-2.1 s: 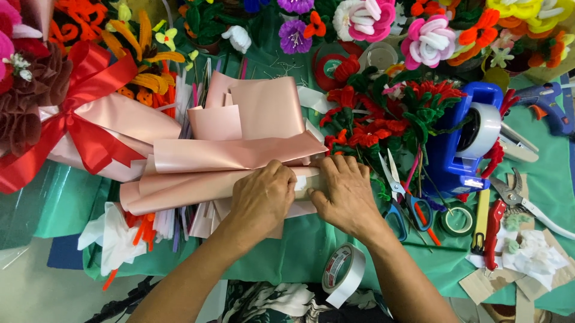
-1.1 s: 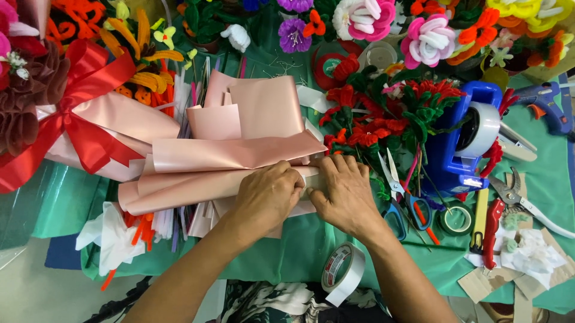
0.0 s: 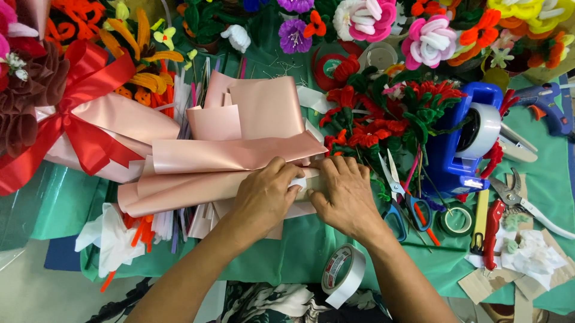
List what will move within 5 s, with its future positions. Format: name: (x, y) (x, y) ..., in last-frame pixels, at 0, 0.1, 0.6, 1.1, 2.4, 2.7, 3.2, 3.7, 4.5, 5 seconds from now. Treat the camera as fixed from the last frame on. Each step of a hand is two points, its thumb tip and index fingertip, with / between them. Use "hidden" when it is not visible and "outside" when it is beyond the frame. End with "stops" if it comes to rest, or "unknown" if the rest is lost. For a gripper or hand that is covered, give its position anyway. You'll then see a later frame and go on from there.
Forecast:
small white tape backing strip: (298, 183) (298, 183) (302, 179) (291, 184) (275, 186) (287, 184) (303, 180) stops
left hand: (295, 187)/(299, 177) (297, 187)/(300, 175) (302, 189)/(303, 182) (304, 205)/(298, 191) (280, 209)/(270, 190) (287, 210)/(271, 185) (299, 194)/(306, 184) (296, 191)/(299, 192) stops
right hand: (320, 200)/(317, 176) (320, 200)/(317, 176) (313, 198)/(315, 167) (324, 187)/(317, 183) (287, 187)/(278, 184) (327, 174)/(319, 168) (329, 179)/(324, 162) stops

